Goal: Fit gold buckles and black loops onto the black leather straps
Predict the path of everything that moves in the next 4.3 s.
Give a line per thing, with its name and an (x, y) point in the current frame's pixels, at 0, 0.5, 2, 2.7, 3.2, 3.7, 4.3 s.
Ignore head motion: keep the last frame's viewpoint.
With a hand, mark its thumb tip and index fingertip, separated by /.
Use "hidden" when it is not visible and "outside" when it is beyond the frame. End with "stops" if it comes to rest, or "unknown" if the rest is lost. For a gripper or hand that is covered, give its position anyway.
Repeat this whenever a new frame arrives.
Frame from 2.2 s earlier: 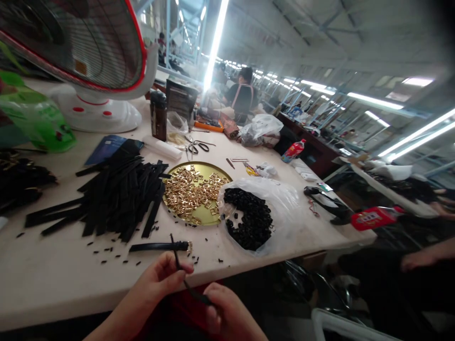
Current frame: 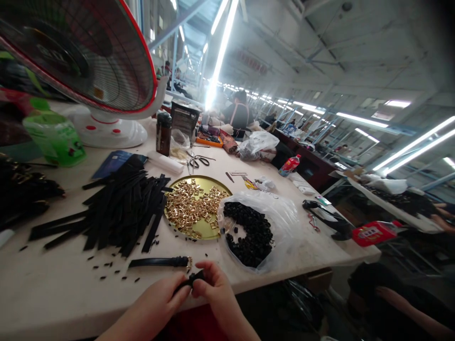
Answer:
black leather strap: (183, 284) (175, 248) (182, 276) (186, 281) hidden hidden (189, 277)
small black loop: hidden hidden hidden hidden hidden (230, 233) (201, 271)
left hand: (191, 289)/(194, 291) (176, 255)/(175, 265) (190, 280)/(190, 283) (191, 286)/(182, 298) unknown
right hand: (195, 282)/(198, 274) (199, 237)/(199, 238) (187, 277)/(188, 269) (189, 281)/(190, 280) (224, 249)/(222, 244) (226, 237)/(230, 239) (206, 271)/(204, 267)

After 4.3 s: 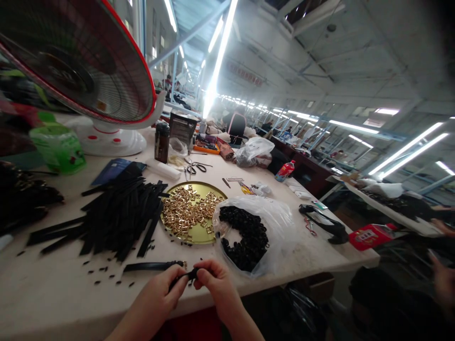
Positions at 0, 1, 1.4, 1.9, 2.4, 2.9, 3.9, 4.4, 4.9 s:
black leather strap: (182, 278) (176, 296) (172, 302) (180, 293) (180, 294) (177, 300) (174, 309) (169, 287) (162, 265)
gold buckle: hidden hidden (190, 292) (192, 273) (195, 283) (199, 286) hidden hidden (185, 266)
left hand: (188, 278)/(188, 289) (186, 291)/(188, 272) (182, 298)/(179, 295) (184, 301)/(185, 291) (182, 292)/(178, 302) (175, 304)/(179, 296) (173, 315)/(178, 315) (171, 291)/(176, 290) (149, 231)/(154, 230)
right hand: (198, 271)/(197, 269) (192, 285)/(185, 286) (188, 303)/(187, 303) (193, 285)/(199, 280) (192, 283)/(196, 287) (187, 294)/(192, 289) (181, 308)/(183, 305) (181, 281)/(181, 282) (188, 253)/(185, 250)

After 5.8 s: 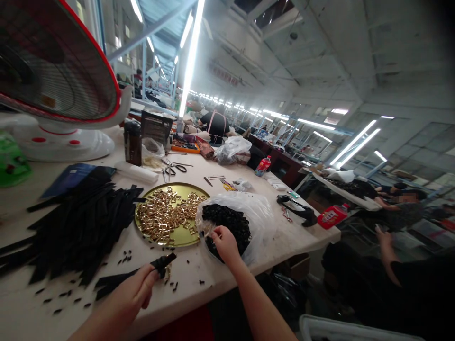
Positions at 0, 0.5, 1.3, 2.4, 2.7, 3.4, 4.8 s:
black leather strap: (153, 267) (160, 288) (155, 291) (144, 327) (147, 336) (168, 309) (140, 300)
small black loop: hidden hidden hidden (182, 274) (176, 282) hidden hidden
left hand: (160, 272)/(160, 282) (173, 276)/(168, 294) (170, 274)/(165, 291) (167, 289)/(177, 281) (168, 303)/(177, 303) (170, 313)/(171, 329) (167, 266)/(165, 278)
right hand: (209, 235)/(209, 239) (216, 241)/(215, 239) (203, 235)/(203, 233) (185, 268)/(183, 275) (181, 277)/(178, 276) (169, 311)/(170, 306) (165, 273)/(169, 277)

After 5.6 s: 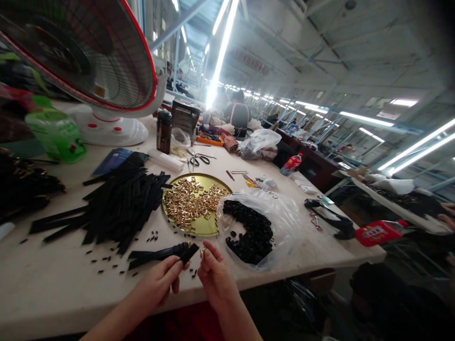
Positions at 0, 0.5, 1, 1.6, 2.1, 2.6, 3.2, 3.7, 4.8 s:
black leather strap: (178, 264) (185, 269) (179, 275) (180, 284) (179, 284) (168, 283) (166, 312) (177, 291) (174, 304)
gold buckle: (203, 254) (201, 251) (200, 258) (199, 263) (196, 270) (191, 280) (191, 280) (191, 281) (178, 301)
left hand: (186, 261)/(188, 272) (186, 271)/(188, 280) (181, 277)/(181, 290) (186, 276)/(186, 289) (183, 286)/(183, 299) (169, 286)/(172, 293) (178, 294)/(181, 316) (172, 295)/(174, 305) (182, 304)/(175, 317)
right hand: (204, 253)/(204, 245) (205, 250)/(206, 250) (205, 255)/(204, 259) (202, 257)/(201, 263) (202, 259)/(199, 269) (193, 276)/(192, 279) (196, 272)/(191, 277) (195, 282)/(191, 276) (182, 299)/(181, 300)

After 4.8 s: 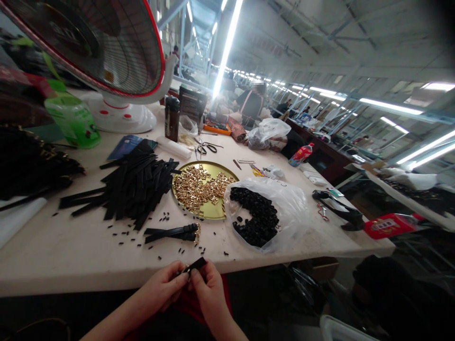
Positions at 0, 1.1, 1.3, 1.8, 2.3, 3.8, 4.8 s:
black leather strap: (185, 273) (187, 268) (186, 268) (183, 255) (186, 255) (187, 255) (186, 261)
small black loop: hidden hidden hidden (210, 260) (203, 247) (200, 249) (198, 257)
left hand: (192, 273)/(186, 284) (195, 268)/(188, 280) (197, 269)/(192, 277) (191, 258)/(191, 260) (193, 255)/(194, 259) (190, 256)/(192, 260) (195, 259)/(198, 267)
right hand: (192, 269)/(191, 270) (195, 267)/(195, 268) (198, 264)/(198, 266) (212, 254)/(207, 250) (204, 249)/(202, 240) (207, 246)/(203, 242) (204, 253)/(202, 253)

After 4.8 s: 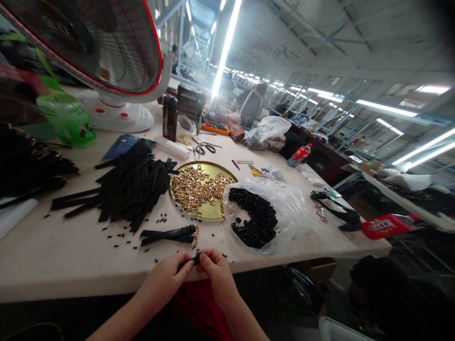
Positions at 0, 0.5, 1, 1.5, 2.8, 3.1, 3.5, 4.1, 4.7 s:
black leather strap: (185, 264) (182, 263) (185, 268) (180, 275) (183, 283) (187, 287) (182, 288) (180, 275) (163, 245)
gold buckle: hidden (188, 258) (196, 260) (205, 262) hidden hidden hidden (201, 270) (195, 243)
left hand: (194, 262)/(197, 270) (188, 261)/(187, 254) (193, 265)/(189, 272) (187, 278)/(187, 280) (185, 287)/(186, 290) (188, 291)/(192, 293) (187, 289)/(183, 301) (184, 276)/(179, 286) (165, 214)/(164, 213)
right hand: (203, 256)/(200, 256) (193, 258)/(194, 258) (201, 260)/(195, 263) (198, 264)/(200, 269) (196, 283)/(191, 283) (197, 288)/(192, 289) (199, 287)/(194, 287) (197, 275)/(195, 271) (193, 245)/(195, 237)

